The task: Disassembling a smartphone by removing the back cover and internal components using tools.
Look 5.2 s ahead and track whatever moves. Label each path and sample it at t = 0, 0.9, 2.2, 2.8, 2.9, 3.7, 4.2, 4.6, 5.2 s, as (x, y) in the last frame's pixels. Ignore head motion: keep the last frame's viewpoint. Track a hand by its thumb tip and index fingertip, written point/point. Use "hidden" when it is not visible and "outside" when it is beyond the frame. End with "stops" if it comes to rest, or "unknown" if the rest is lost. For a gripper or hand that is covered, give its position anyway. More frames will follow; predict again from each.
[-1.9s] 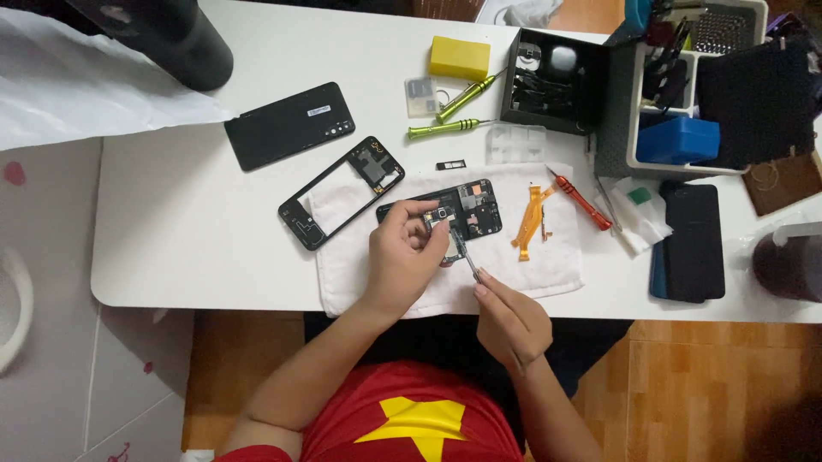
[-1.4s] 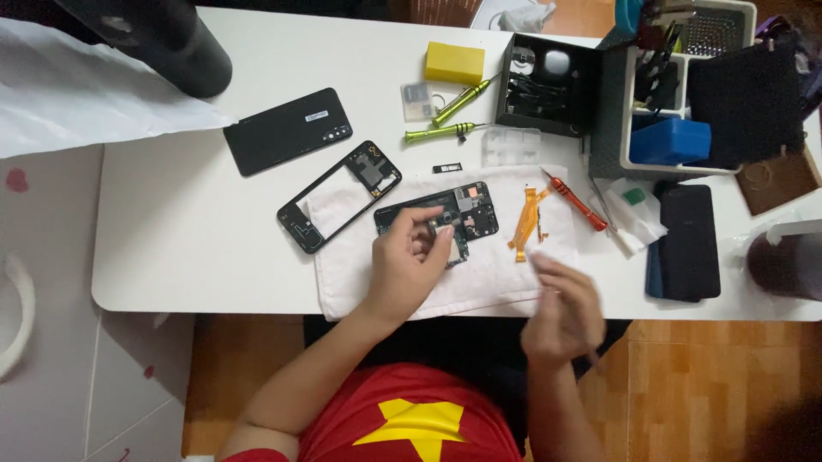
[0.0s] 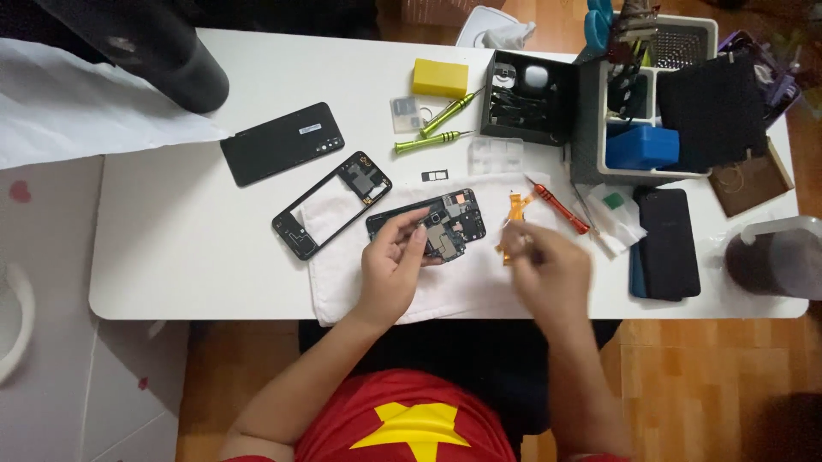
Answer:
black smartphone body with exposed battery: (428, 221) (417, 242) (430, 252) (408, 251) (402, 243) stops
small phone motherboard: (442, 239) (492, 200) (481, 216) stops
metal tweezers: hidden (521, 219) (564, 254) (496, 297) (492, 298) (483, 283) (477, 283) (457, 286) (453, 283)
left hand: (419, 231)/(426, 211) (397, 290)/(387, 253) (437, 283)/(461, 258) (431, 276)/(400, 221) (425, 263)/(389, 216) (423, 261)/(387, 215) (424, 261)/(396, 206) (428, 261)/(428, 211) (428, 260)/(429, 210)
right hand: (513, 241)/(506, 227) (500, 220)/(505, 235) (563, 251)/(550, 240) (484, 291)/(479, 267) (483, 293)/(475, 271) (476, 275)/(467, 258) (469, 278)/(462, 259) (456, 280)/(446, 263) (451, 284)/(442, 273)

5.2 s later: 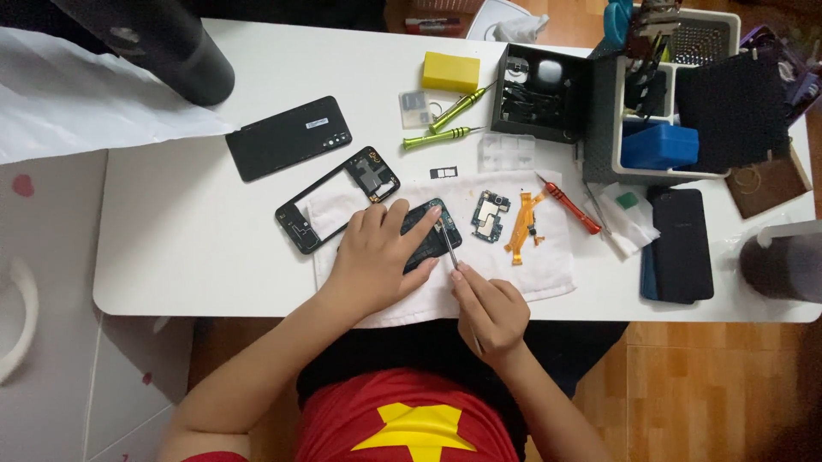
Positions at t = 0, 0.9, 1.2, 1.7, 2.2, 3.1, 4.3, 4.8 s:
metal tweezers: (461, 285) (473, 291) (475, 289) (475, 286) (471, 283) (501, 276) stops
left hand: (435, 261)/(437, 210) (434, 262)/(435, 212) (434, 263)/(435, 211) (434, 261)/(436, 211) (434, 261)/(436, 211) (434, 259)/(416, 205) (432, 260)/(432, 206) (432, 260)/(432, 205)
right hand: (458, 286)/(449, 274) (470, 287)/(460, 275) (474, 286)/(462, 276) (475, 288)/(460, 277) (472, 288)/(453, 278) (493, 272)/(488, 261) stops

